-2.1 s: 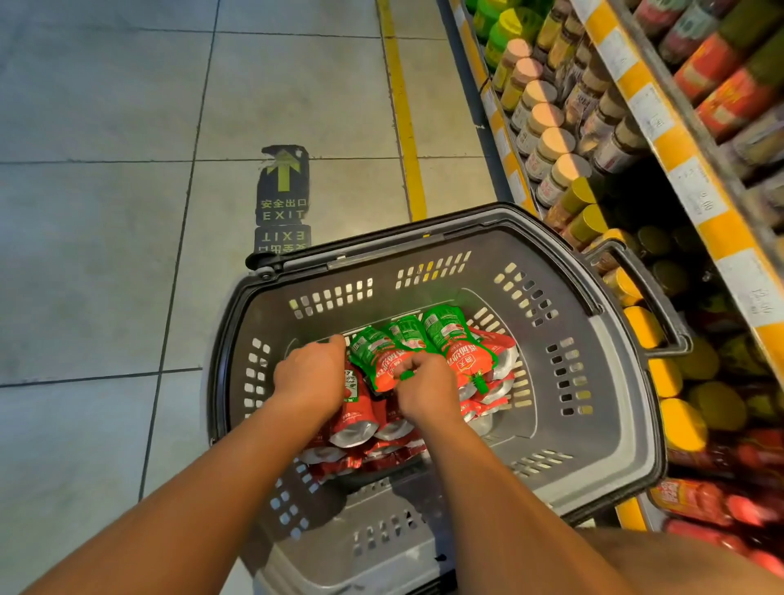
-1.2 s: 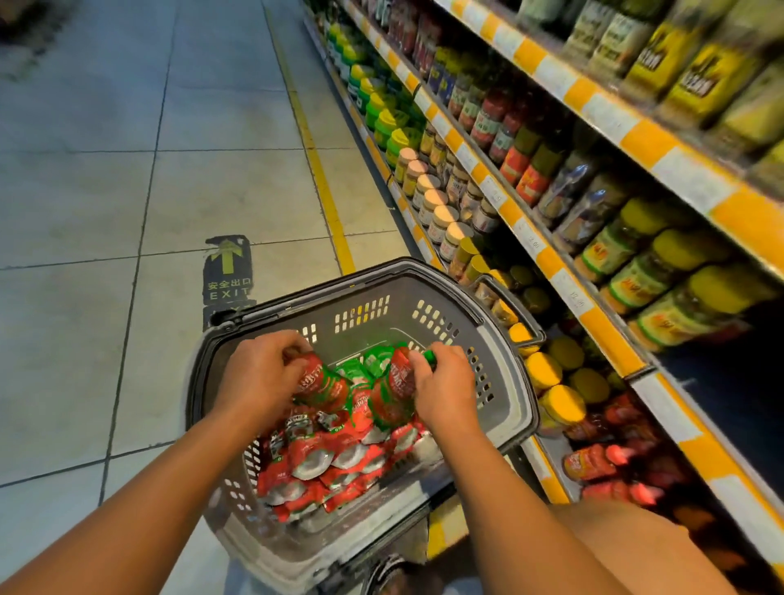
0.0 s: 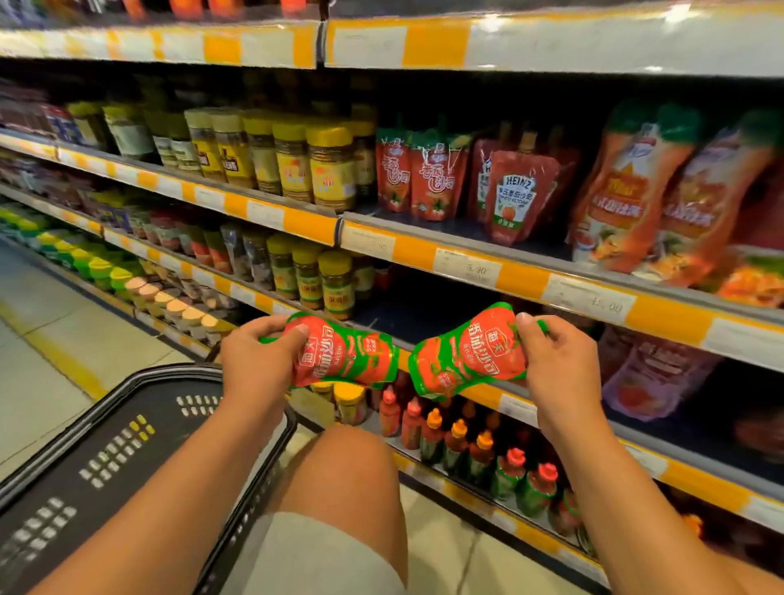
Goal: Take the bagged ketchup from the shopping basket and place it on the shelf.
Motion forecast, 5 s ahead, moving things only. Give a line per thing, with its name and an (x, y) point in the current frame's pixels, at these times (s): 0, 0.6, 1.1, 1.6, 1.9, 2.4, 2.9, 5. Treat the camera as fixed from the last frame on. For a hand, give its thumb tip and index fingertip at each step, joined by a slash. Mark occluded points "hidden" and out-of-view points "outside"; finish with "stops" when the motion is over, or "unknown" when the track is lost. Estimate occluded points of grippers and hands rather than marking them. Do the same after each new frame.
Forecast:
red and green ketchup pouch: (339, 352) (440, 325) (468, 312) (479, 319) (482, 312) (481, 307) (487, 303) (518, 307)
red and green ketchup pouch: (470, 352) (543, 359) (547, 345) (532, 339) (514, 335) (510, 332) (544, 339) (557, 321)
left hand: (306, 325)/(295, 320) (415, 302)/(406, 298) (443, 293)/(444, 281) (465, 296)/(460, 274) (485, 313)/(479, 302) (478, 328)/(475, 311) (486, 323)/(470, 301) (509, 335)/(500, 310)
right hand: (522, 311)/(512, 333) (604, 325)/(590, 355) (593, 318)/(588, 352) (561, 314)/(570, 297) (539, 309)/(541, 315) (494, 347)/(510, 341) (524, 362)/(545, 366) (542, 355)/(542, 354)

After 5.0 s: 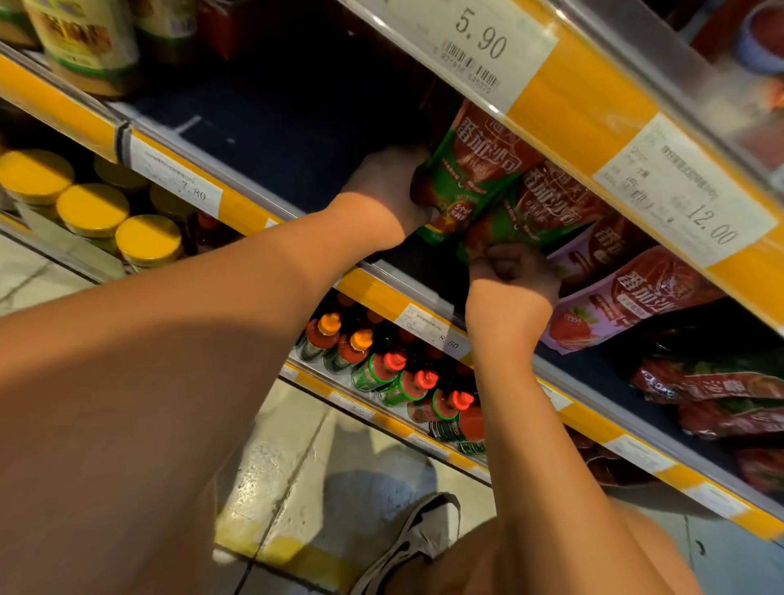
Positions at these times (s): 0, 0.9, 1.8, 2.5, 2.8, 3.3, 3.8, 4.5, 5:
red and green ketchup pouch: (472, 166) (461, 185) (446, 187) stops
red and green ketchup pouch: (539, 211) (545, 217) (633, 297) stops
left hand: (437, 210)/(433, 161) (450, 205)/(434, 149) outside outside outside outside outside outside unknown
right hand: (479, 253)/(482, 253) (475, 272)/(484, 254) (8, 257)/outside outside outside outside outside outside outside

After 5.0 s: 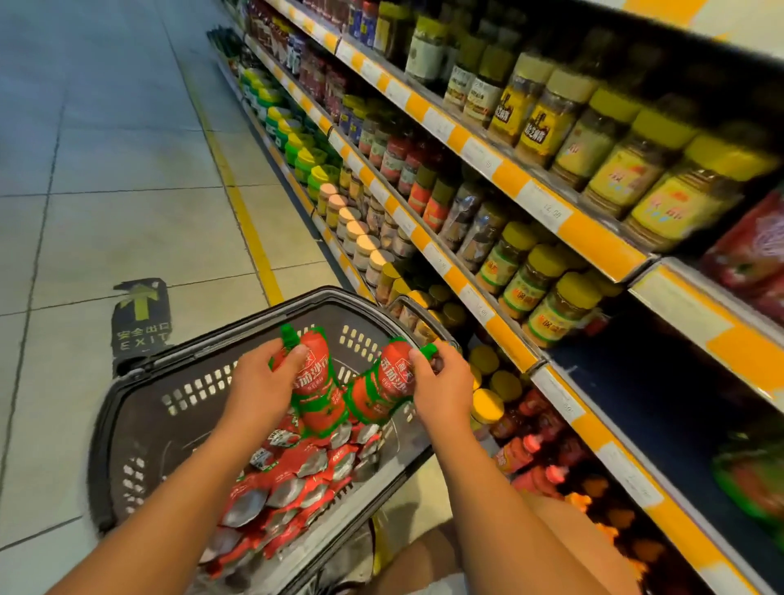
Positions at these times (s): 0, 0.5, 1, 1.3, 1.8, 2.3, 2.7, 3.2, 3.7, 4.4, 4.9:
red and green ketchup pouch: (314, 383) (419, 378) (622, 422) (729, 473) (721, 456) (747, 460) outside (773, 490) (778, 495) outside outside
red and green ketchup pouch: (383, 383) (527, 389) outside outside outside outside outside outside outside outside outside
left hand: (301, 345)/(307, 354) (408, 328)/(403, 345) (639, 367)/(610, 357) (724, 404)/(725, 434) (706, 398)/(704, 417) (721, 419)/(717, 405) outside (758, 520)/(749, 475) (751, 507)/(747, 465) (757, 505)/(748, 461) (742, 456)/(720, 439)
right hand: (415, 348)/(423, 370) (593, 369)/(589, 394) outside outside outside outside outside outside outside outside outside

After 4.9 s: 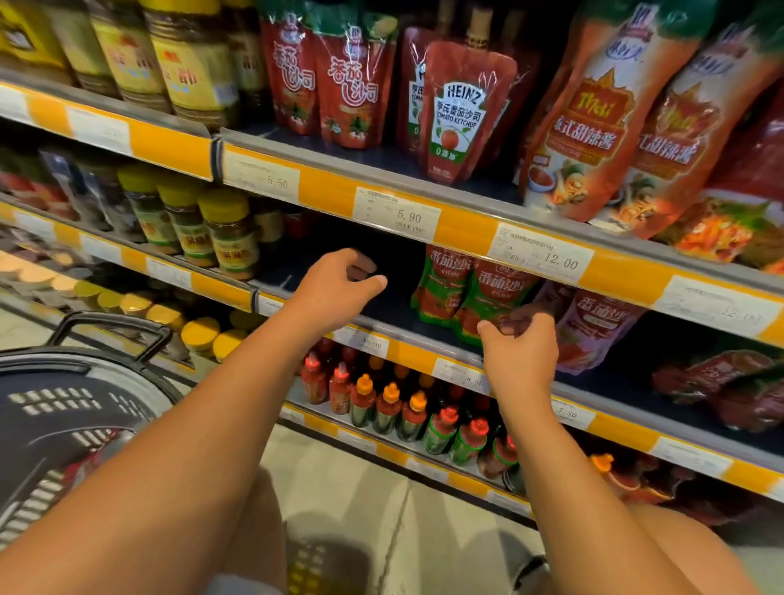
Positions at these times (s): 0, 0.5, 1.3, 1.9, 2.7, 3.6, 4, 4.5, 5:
red Heinz ketchup pouch: hidden hidden outside outside outside outside outside (182, 352) (312, 274)
red Heinz ketchup pouch: hidden hidden outside (6, 535) (32, 546) outside outside (310, 332) (392, 292)
left hand: (385, 275)/(374, 270) (97, 344)/(102, 298) outside outside outside outside outside (179, 332)/(181, 345) (319, 274)/(314, 274)
right hand: (484, 321)/(507, 327) (245, 349)/(251, 308) outside (35, 548)/(42, 510) (30, 571)/(80, 505) (2, 445)/(30, 476) (26, 374)/(31, 378) (311, 359)/(308, 338) (388, 299)/(399, 290)

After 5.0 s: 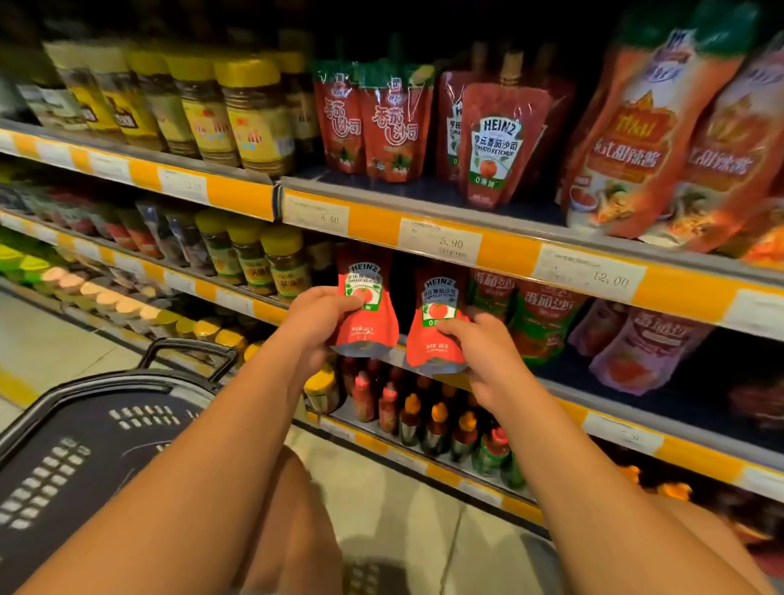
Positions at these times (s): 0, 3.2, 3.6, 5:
red Heinz ketchup pouch: (364, 301) hidden (350, 265) (452, 252)
red Heinz ketchup pouch: (439, 315) hidden (424, 241) hidden

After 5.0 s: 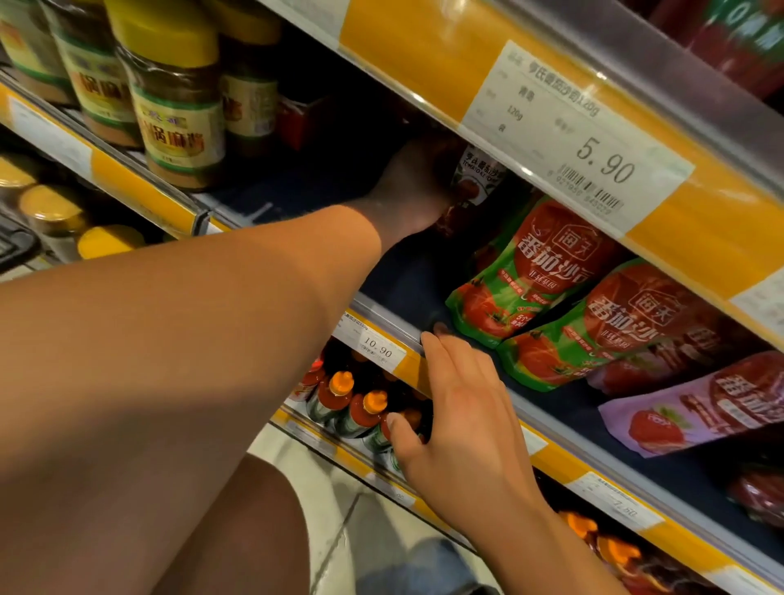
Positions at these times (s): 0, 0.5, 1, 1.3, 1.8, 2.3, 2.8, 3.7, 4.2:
red Heinz ketchup pouch: (472, 184) (457, 194) stops
red Heinz ketchup pouch: hidden hidden outside outside outside outside outside outside (221, 348)
left hand: (473, 188)/(468, 151) (273, 280)/(289, 205) unknown
right hand: (385, 412)/(424, 326) (394, 385)/(437, 319) outside outside outside outside outside outside (180, 398)/(212, 382)

